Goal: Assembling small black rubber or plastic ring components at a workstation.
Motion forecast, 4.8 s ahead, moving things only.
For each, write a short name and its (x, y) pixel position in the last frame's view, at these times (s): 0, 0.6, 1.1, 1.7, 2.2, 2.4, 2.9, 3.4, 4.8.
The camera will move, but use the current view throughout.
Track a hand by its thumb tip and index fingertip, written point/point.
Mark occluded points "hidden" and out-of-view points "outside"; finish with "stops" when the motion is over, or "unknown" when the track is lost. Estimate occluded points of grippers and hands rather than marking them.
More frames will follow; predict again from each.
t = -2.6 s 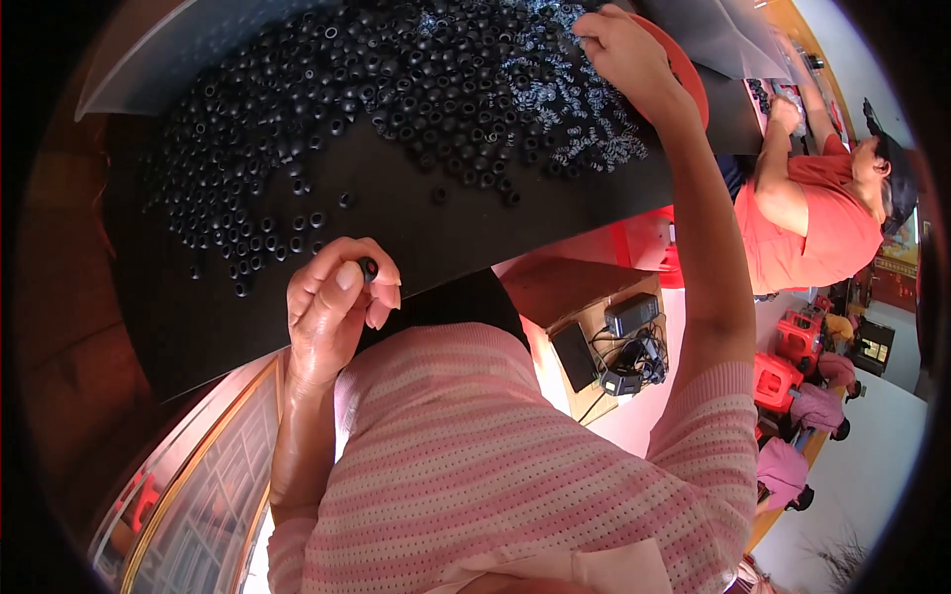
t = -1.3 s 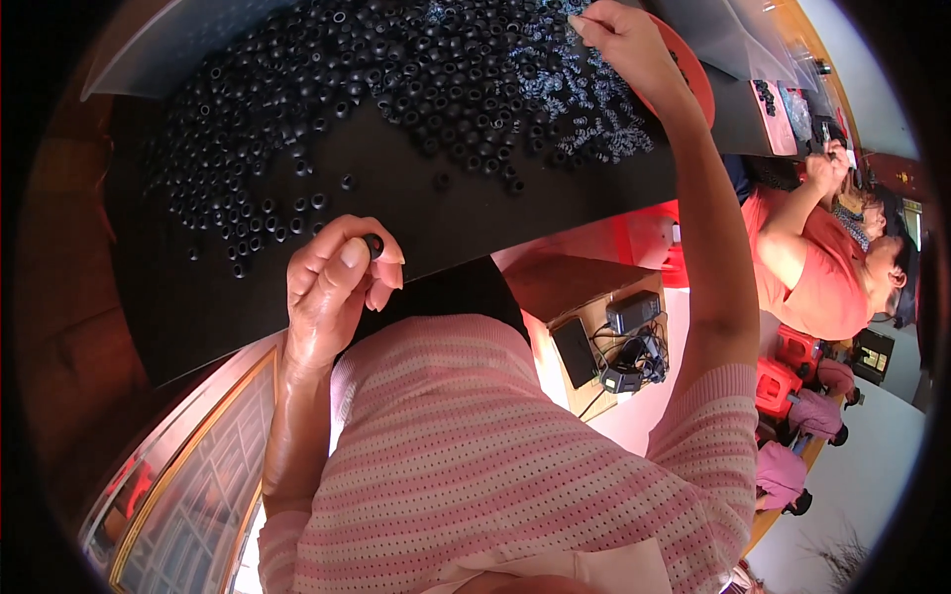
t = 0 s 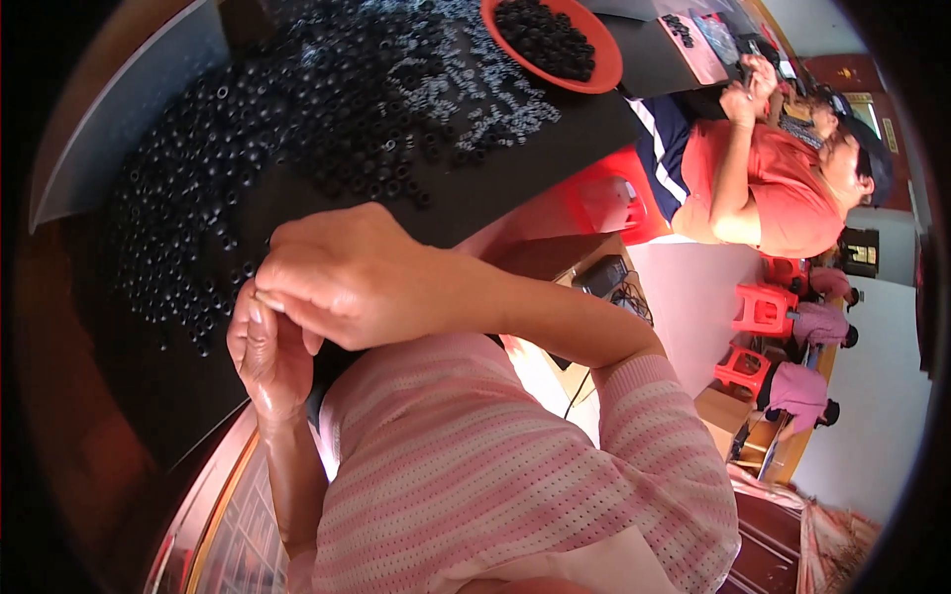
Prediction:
black round plastic shell: hidden (274, 288) (284, 286) (296, 286) (294, 294) (293, 293) (283, 291) (280, 305) (303, 303)
small black plastic plunger: hidden hidden hidden hidden (210, 213) (231, 229) (304, 278) (285, 301) (308, 304)
left hand: (245, 304)/(284, 284) (244, 293)/(296, 275) (255, 287)/(310, 289) (272, 284)/(318, 299) (270, 291)/(312, 295) (267, 291)/(313, 291) (256, 289)/(302, 289) (253, 304)/(296, 279) (273, 296)/(320, 302)
right hand: (280, 293)/(274, 286) (309, 286)/(264, 269) (249, 172)/(233, 173) (219, 205)/(226, 197) (217, 219)/(207, 212) (259, 237)/(248, 236) (315, 273)/(301, 267) (309, 291)/(296, 292) (316, 302)/(296, 295)

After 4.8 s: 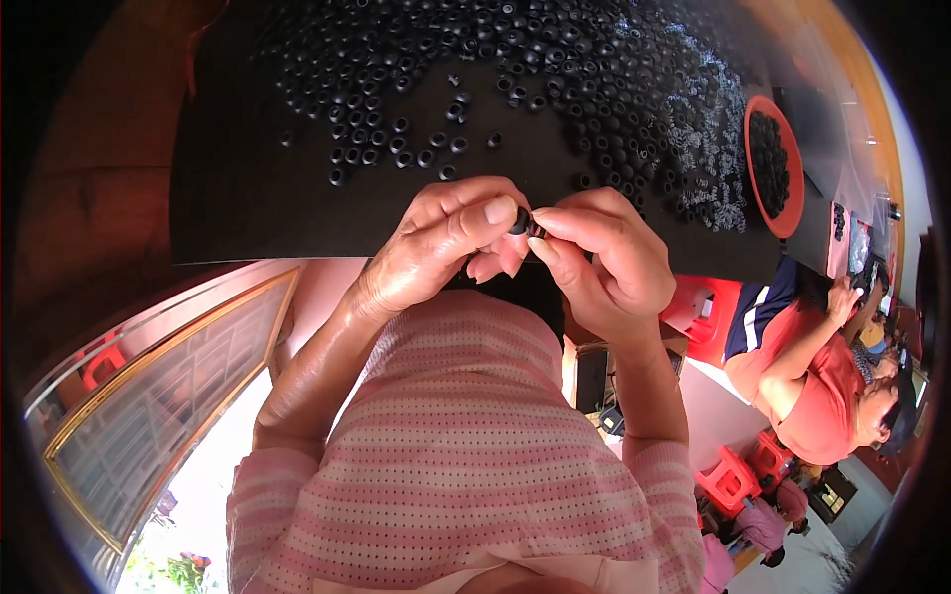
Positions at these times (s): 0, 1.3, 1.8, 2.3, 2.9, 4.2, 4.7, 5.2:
black round plastic shell: (519, 221) (520, 219) (522, 220) (528, 228) (531, 247) hidden hidden hidden
small black plastic plunger: (536, 229) (531, 232) (536, 227) (536, 239) (533, 255) hidden hidden hidden
left hand: (504, 194)/(525, 231) (501, 184)/(524, 235) (504, 191)/(533, 224) (509, 200)/(524, 243) (515, 222)/(540, 239) (511, 210)/(483, 275) (554, 242)/(508, 280) (558, 262)/(512, 284)
right hand: (536, 231)/(542, 214) (534, 234)/(537, 218) (531, 234)/(543, 216) (521, 257)/(534, 206) (509, 265)/(532, 227) (790, 168)/(794, 159) (685, 140)/(676, 120) (545, 108)/(549, 88)

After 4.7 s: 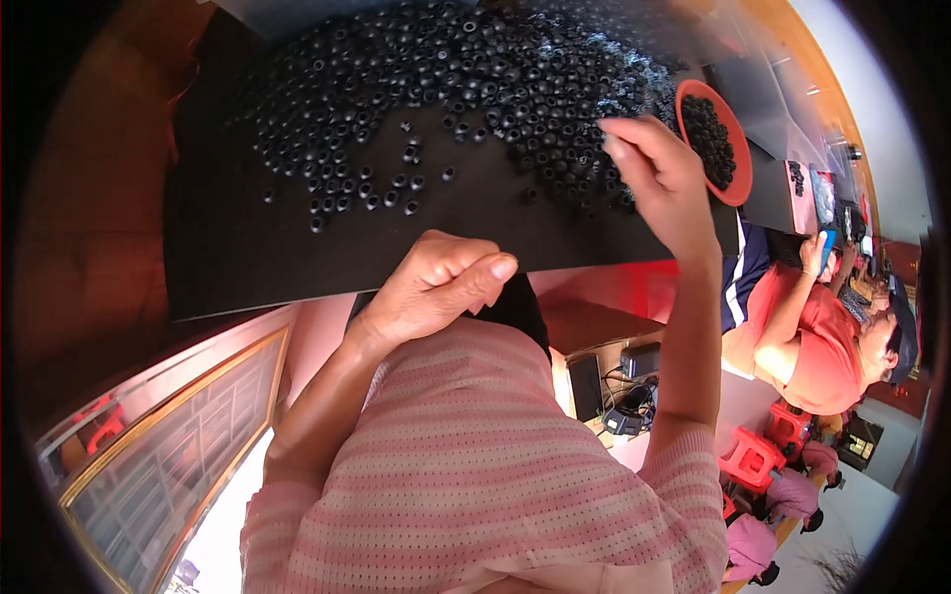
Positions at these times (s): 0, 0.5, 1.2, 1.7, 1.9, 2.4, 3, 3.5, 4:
black round plastic shell: hidden (485, 130) (504, 199) (489, 224) (484, 233) (488, 243) (487, 247) (486, 246) hidden
left hand: (509, 255)/(478, 298) (518, 273)/(482, 302) (485, 229)/(488, 224) (464, 212)/(479, 223) (480, 231)/(490, 235) (488, 247)/(492, 246) stops
right hand: (619, 141)/(607, 125) (490, 139)/(491, 120) (514, 207)/(514, 180) (485, 245)/(472, 209) (591, 173)/(588, 149) (660, 100)/(656, 94) (672, 101)/(663, 95) (669, 95)/(659, 84) (669, 98)/(666, 95)

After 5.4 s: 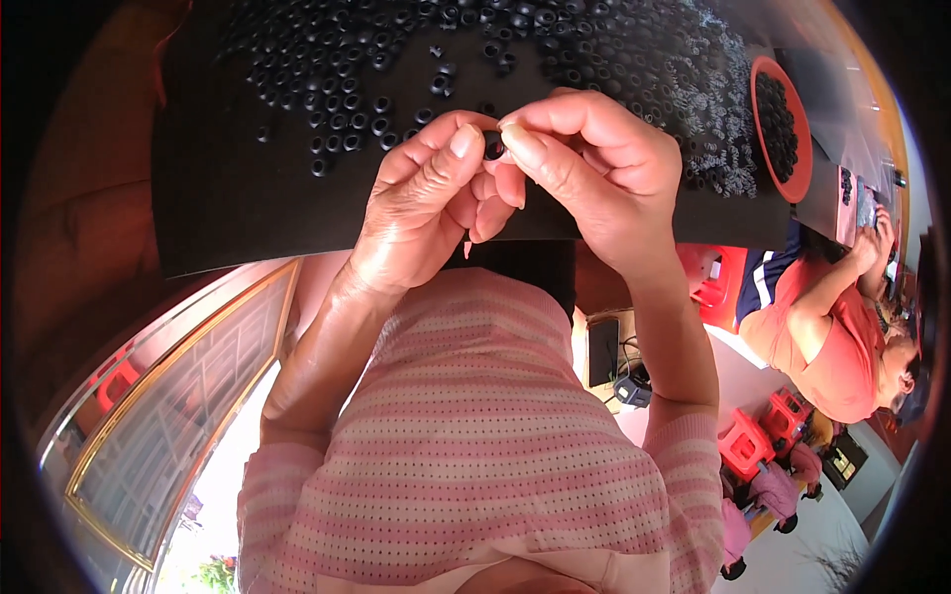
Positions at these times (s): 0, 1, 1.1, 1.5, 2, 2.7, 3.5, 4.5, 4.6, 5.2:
black round plastic shell: (493, 146) (497, 154) (497, 154) (501, 154) (508, 166) (515, 174) (498, 170) (499, 170) (500, 172) (504, 181)
small black plastic plunger: hidden hidden hidden hidden hidden hidden (503, 83) (519, 175) (517, 176) (507, 185)
small metal spring: (499, 128) (497, 145) (496, 146) (500, 151) hidden hidden hidden hidden hidden hidden
left hand: (461, 124)/(512, 137) (463, 129)/(518, 144) (461, 127)/(519, 144) (463, 131)/(520, 147) (473, 137)/(523, 160) (488, 148)/(523, 182) (467, 143)/(513, 179) (468, 134)/(514, 168) (469, 134)/(515, 167) (476, 140)/(524, 172)
right hand: (518, 139)/(515, 136) (507, 159)/(510, 145) (504, 160)/(507, 145) (503, 166)/(507, 147) (519, 169)/(515, 153) (500, 57)/(490, 42) (516, 100)/(524, 83) (547, 175)/(528, 172) (547, 177)/(528, 174) (522, 193)/(514, 173)

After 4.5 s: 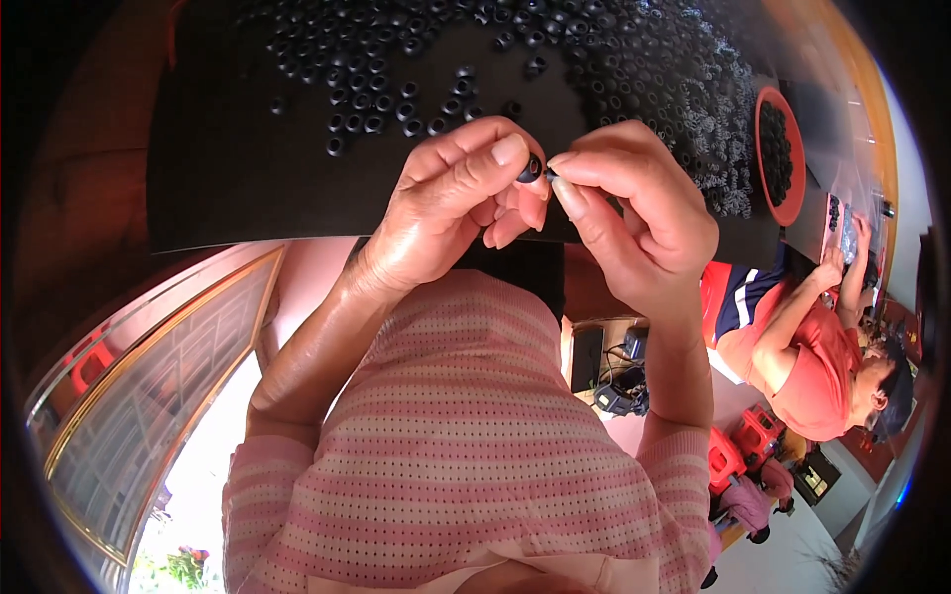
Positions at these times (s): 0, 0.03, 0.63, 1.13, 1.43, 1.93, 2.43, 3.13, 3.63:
black round plastic shell: (529, 168) (530, 169) (530, 179) (534, 176) (537, 174) (536, 168) (546, 180) (545, 217) hidden
small black plastic plunger: (551, 174) (550, 175) (539, 183) (549, 175) (553, 177) (548, 176) (551, 196) (547, 225) hidden
right hand: (577, 178)/(564, 172) (577, 179)/(563, 174) (550, 192)/(550, 171) (556, 193)/(558, 163) (558, 180)/(561, 167) (542, 191)/(556, 167) (548, 194)/(560, 142) (522, 231)/(549, 214) (648, 189)/(670, 169)

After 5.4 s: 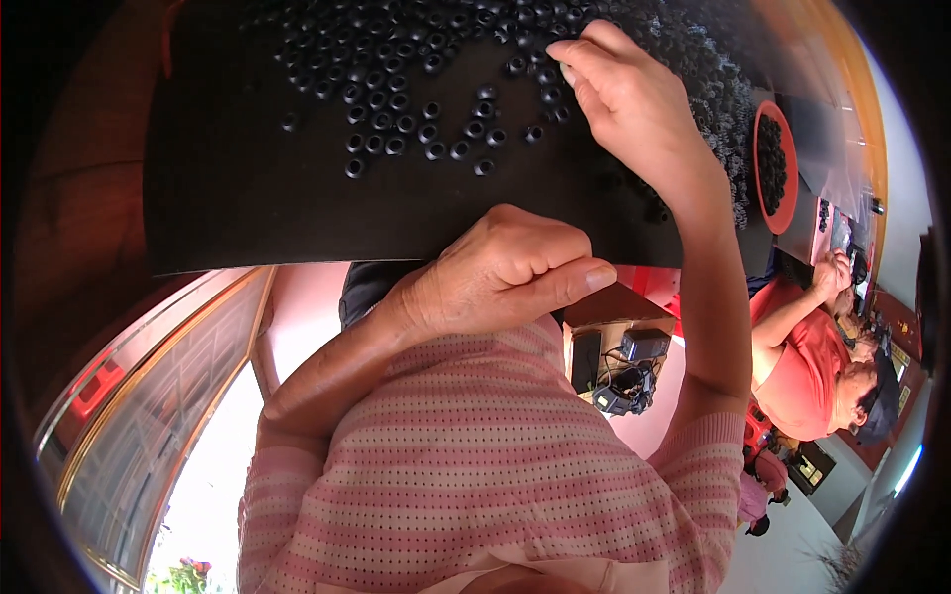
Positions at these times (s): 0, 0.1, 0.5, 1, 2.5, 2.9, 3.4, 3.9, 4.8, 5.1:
black round plastic shell: (560, 114) (560, 114) (560, 114) (568, 127) (561, 209) (567, 213) (566, 220) (561, 207) (561, 200) (552, 184)
right hand: (588, 69)/(564, 46) (577, 79)/(560, 61) (595, 106)/(590, 97) (579, 140)/(570, 111) (611, 173)/(619, 163) (613, 156)/(620, 133) (721, 169)/(719, 158) (722, 177)/(720, 156) (585, 191)/(594, 180) (563, 199)/(582, 186)

